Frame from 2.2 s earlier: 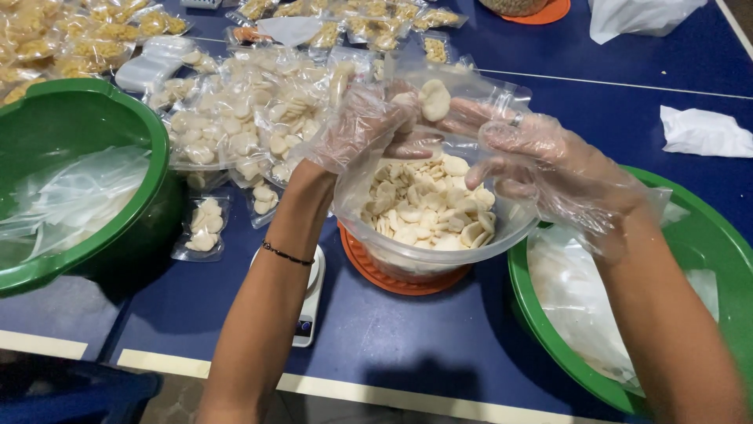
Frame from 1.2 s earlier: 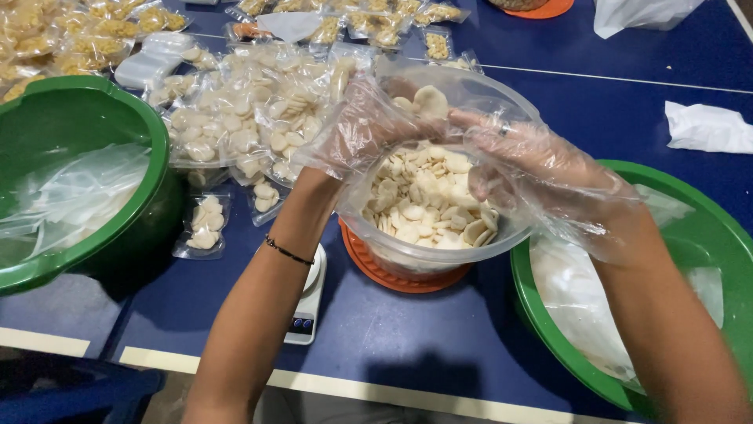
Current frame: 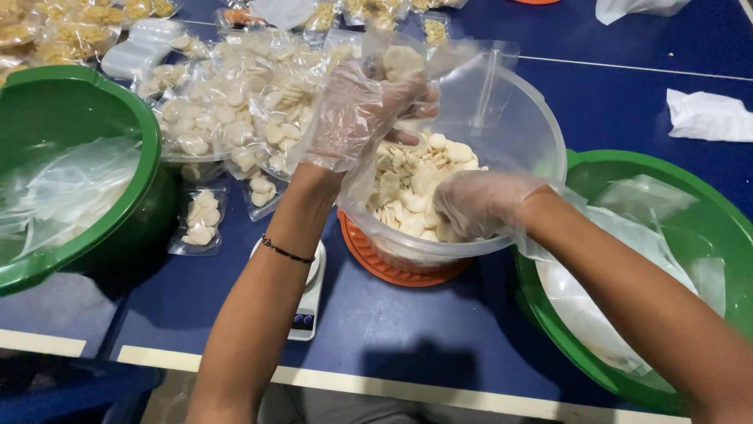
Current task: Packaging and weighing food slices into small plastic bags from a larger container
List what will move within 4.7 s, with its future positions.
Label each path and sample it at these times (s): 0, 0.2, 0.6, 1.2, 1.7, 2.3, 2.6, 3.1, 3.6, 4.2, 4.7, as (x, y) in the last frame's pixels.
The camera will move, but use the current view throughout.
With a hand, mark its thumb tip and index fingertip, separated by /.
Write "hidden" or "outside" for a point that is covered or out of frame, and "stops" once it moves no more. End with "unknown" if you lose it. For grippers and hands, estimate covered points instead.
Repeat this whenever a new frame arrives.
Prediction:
small clear plastic bag: (438, 73) (436, 66) (425, 55) (427, 60) (425, 58) (419, 53) (423, 55) (405, 51) (401, 43) (430, 91) (420, 72)
round pale food slice: (402, 64) (395, 57) (383, 51) (388, 54) (386, 51) (382, 48) hidden hidden hidden hidden hidden
round pale food slice: hidden hidden (543, 48) (477, 78) (441, 59) (428, 48) (419, 54) (404, 50) (392, 33) hidden hidden
left hand: (428, 79)/(424, 77) (423, 71)/(420, 84) (404, 76)/(418, 76) (413, 70)/(423, 83) (410, 67)/(419, 72) (402, 67)/(424, 76) (388, 54)/(406, 55) (409, 74)/(410, 64) (393, 69)/(396, 57) (424, 97)/(388, 74) (407, 88)/(416, 89)
right hand: (465, 226)/(465, 231) (458, 216)/(446, 207) (534, 52)/(547, 44) (506, 63)/(516, 53) (523, 74)/(490, 55) (480, 55)/(504, 45) (460, 67)/(483, 50) (436, 138)/(457, 89) (461, 130)/(459, 134) (412, 221)/(436, 229) (526, 91)/(529, 69)

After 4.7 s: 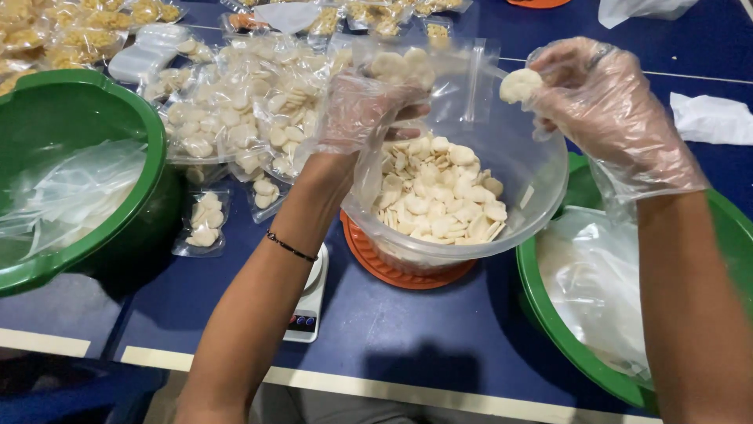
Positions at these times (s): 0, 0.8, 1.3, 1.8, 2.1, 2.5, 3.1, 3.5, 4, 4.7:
small clear plastic bag: (424, 75) (424, 70) (425, 66) (433, 68) (430, 69) (431, 65) (436, 62) (445, 71) (445, 63) (446, 71)
round pale food slice: (520, 86) (517, 79) (509, 87) (505, 81) (481, 87) (457, 85) (459, 85) (458, 100) (451, 83) (438, 94)
left hand: (411, 91)/(420, 92) (413, 88)/(420, 93) (412, 87)/(424, 91) (402, 95)/(432, 91) (420, 90)/(429, 93) (401, 85)/(429, 84) (406, 88)/(433, 84) (419, 73)/(423, 83) (427, 84)/(424, 77) (430, 82)/(409, 91)
right hand: (529, 94)/(532, 72) (521, 92)/(532, 68) (519, 100)/(525, 76) (513, 94)/(523, 73) (499, 89)/(503, 83) (473, 118)/(459, 83) (465, 96)/(469, 72) (467, 104)/(460, 85) (459, 92)/(468, 82) (459, 105)/(454, 95)

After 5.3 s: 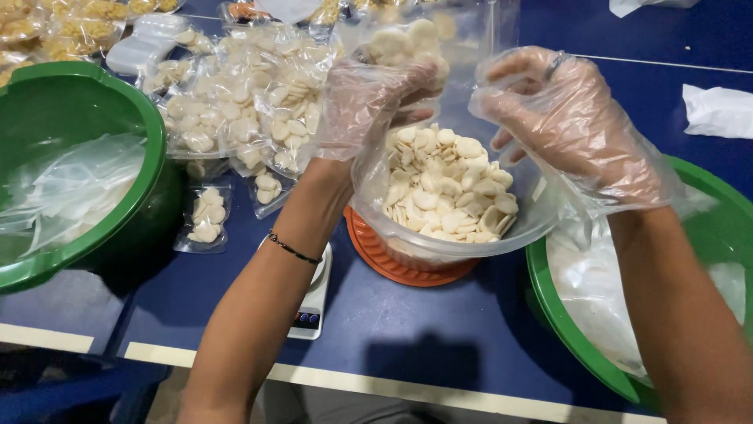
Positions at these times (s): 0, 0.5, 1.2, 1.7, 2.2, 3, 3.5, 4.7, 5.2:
small clear plastic bag: (433, 49) (431, 69) (431, 61) (440, 60) (437, 61) (424, 57) (429, 54) (440, 52) (438, 51)
round pale food slice: hidden hidden (528, 60) (533, 63) (532, 55) (464, 72) (457, 68) (459, 64) (452, 65)
left hand: (384, 58)/(416, 68) (423, 85)/(424, 80) (409, 87)/(420, 78) (421, 84)/(433, 81) (417, 84)/(430, 80) (410, 77)/(423, 77) (406, 82)/(434, 75) (436, 71)/(432, 68) (427, 78)/(429, 66)
right hand: (479, 93)/(493, 80) (494, 206)/(478, 218) (539, 50)/(527, 44) (532, 54)/(525, 57) (534, 41)/(541, 45) (493, 57)/(498, 52) (479, 85)/(505, 62) (469, 62)/(472, 65) (467, 62)/(469, 62)

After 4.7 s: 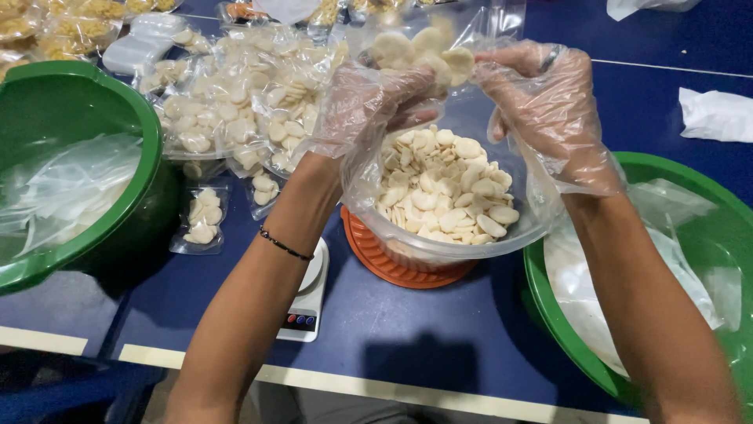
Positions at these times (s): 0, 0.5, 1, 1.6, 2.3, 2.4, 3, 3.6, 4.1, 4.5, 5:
small clear plastic bag: (438, 54) (436, 53) (412, 41) (443, 64) (441, 62) (442, 62) (433, 59) (436, 60) (421, 42) (435, 49) (440, 50)
round pale food slice: hidden hidden hidden hidden (536, 68) (525, 72) (485, 44) (448, 49) (438, 27) (450, 36) (456, 39)
left hand: (434, 73)/(430, 69) (425, 79)/(427, 67) (406, 64)/(410, 57) (441, 87)/(430, 71) (429, 86)/(435, 82) (418, 92)/(433, 83) (431, 82)/(431, 77) (421, 89)/(427, 82) (410, 71)/(418, 68) (432, 79)/(432, 79) (438, 79)/(441, 82)
right hand: (467, 64)/(470, 67) (465, 64)/(467, 64) (483, 133)/(479, 129) (464, 221)/(477, 220) (536, 64)/(554, 60) (526, 69)/(538, 67) (501, 51)/(500, 58) (462, 81)/(453, 70) (477, 154)/(474, 159) (483, 233)/(485, 238) (462, 236)/(458, 249)

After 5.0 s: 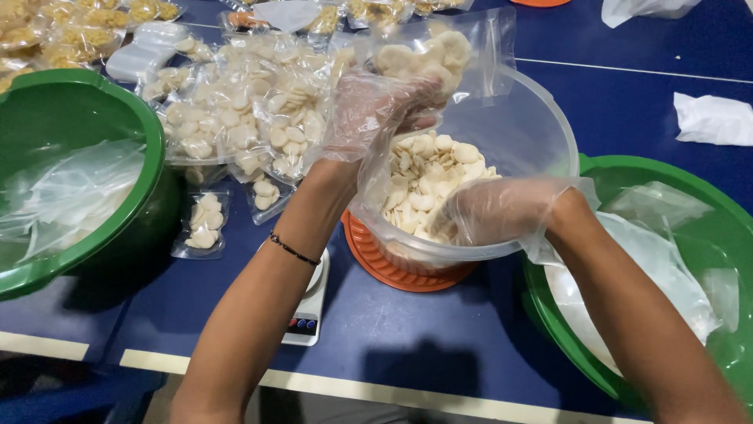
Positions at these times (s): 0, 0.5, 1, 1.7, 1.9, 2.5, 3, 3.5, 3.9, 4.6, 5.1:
small clear plastic bag: (438, 59) (436, 60) (441, 62) (439, 63) (438, 61) (432, 62) (440, 74) (445, 73) stops
round pale food slice: (453, 48) (451, 49) (456, 51) (455, 53) (455, 50) (448, 51) (457, 65) (461, 65) stops
round pale food slice: hidden hidden hidden hidden hidden (470, 211) (555, 81) (541, 83) (553, 69) (557, 64) (525, 87)
left hand: (436, 87)/(440, 89) (437, 83)/(436, 86) (443, 86)/(431, 81) (435, 85)/(434, 87) (425, 86)/(439, 88) (424, 80)/(411, 70) (422, 84)/(399, 78) (430, 90)/(432, 92) (384, 65)/(436, 95) (357, 55)/(434, 93) (408, 76)/(435, 96)
right hand: (462, 240)/(457, 252) (451, 236)/(469, 243) (453, 242)/(452, 251) (457, 247)/(443, 250) (459, 247)/(458, 259) (463, 224)/(454, 210) (538, 83)/(535, 82) (525, 92)/(532, 81) (535, 84)/(544, 76) (556, 56)/(547, 82) (538, 86)/(539, 73)

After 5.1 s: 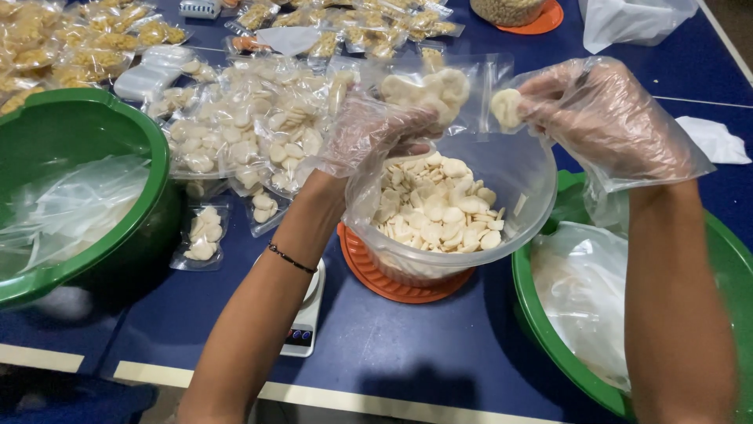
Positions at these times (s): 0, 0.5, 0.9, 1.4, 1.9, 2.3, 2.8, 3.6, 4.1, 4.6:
small clear plastic bag: (435, 94) (437, 92) (434, 89) (430, 87) (426, 91) (430, 78) (429, 80) (271, 190) (259, 270) (268, 276)
round pale food slice: (507, 108) (496, 85) (475, 102) (472, 99) (448, 109) (458, 92) (453, 93) (315, 188) (288, 266) (290, 273)
left hand: (400, 97)/(426, 116) (374, 86)/(428, 119) (352, 81)/(422, 109) (349, 81)/(425, 106) (359, 75)/(394, 87) (411, 91)/(416, 87) (419, 98)/(418, 100) (221, 213)/(241, 218) (211, 294)/(210, 287) (221, 289)/(223, 290)
right hand: (519, 108)/(519, 96) (503, 109)/(507, 112) (507, 97)/(495, 98) (494, 103)/(489, 100) (464, 115)/(471, 124) (470, 96)/(466, 92) (467, 100)/(460, 86) (336, 197)/(347, 215) (290, 272)/(304, 262) (315, 266)/(322, 271)

